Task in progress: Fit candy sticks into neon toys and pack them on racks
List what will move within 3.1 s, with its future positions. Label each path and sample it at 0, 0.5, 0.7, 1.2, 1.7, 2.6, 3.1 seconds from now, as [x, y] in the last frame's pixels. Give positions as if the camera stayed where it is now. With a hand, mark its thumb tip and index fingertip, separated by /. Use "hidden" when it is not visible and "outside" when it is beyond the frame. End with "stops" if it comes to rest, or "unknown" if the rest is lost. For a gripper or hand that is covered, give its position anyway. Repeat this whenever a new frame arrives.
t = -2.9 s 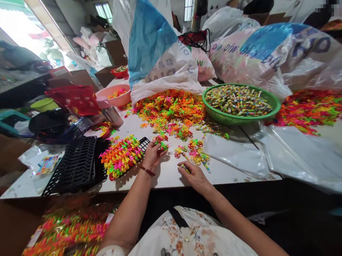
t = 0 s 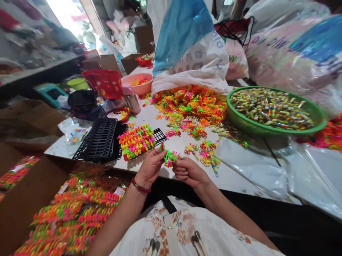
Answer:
green neon toy bicycle: [170, 157] [178, 162] [177, 162] [176, 162] [175, 161] [171, 157] [174, 164]
left hand: [167, 152]/[166, 152] [179, 158]/[176, 159] [177, 157]/[175, 159] [180, 160]/[176, 162] [175, 156]/[173, 158] [168, 152]/[168, 153] [174, 155]/[171, 157]
right hand: [173, 162]/[179, 166] [185, 171]/[191, 174] [183, 169]/[189, 172] [184, 163]/[189, 166] [180, 164]/[183, 167] [177, 165]/[171, 165] [179, 163]/[177, 160]

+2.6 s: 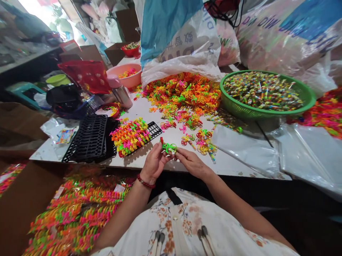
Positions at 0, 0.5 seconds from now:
left hand: [165, 144]/[165, 145] [171, 146]/[168, 149]
right hand: [175, 156]/[169, 156] [177, 153]/[175, 150]

